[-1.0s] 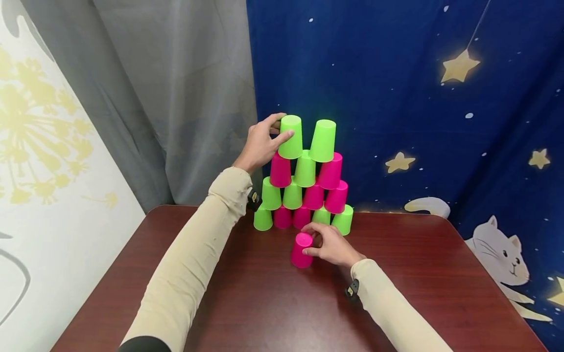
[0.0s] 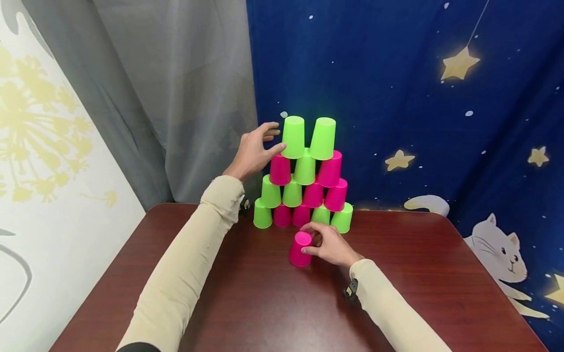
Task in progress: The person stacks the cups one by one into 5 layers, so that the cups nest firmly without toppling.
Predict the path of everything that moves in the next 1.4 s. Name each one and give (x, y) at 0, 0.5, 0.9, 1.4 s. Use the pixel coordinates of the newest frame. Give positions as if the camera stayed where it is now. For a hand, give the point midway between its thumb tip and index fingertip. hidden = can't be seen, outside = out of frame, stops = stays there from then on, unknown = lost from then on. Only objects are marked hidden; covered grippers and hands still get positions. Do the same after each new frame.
pink plastic cup: (301, 249) (304, 241) (305, 224) (308, 188)
left hand: (276, 134) (255, 190) (265, 230) (272, 252)
right hand: (295, 242) (299, 233) (300, 215) (302, 181)

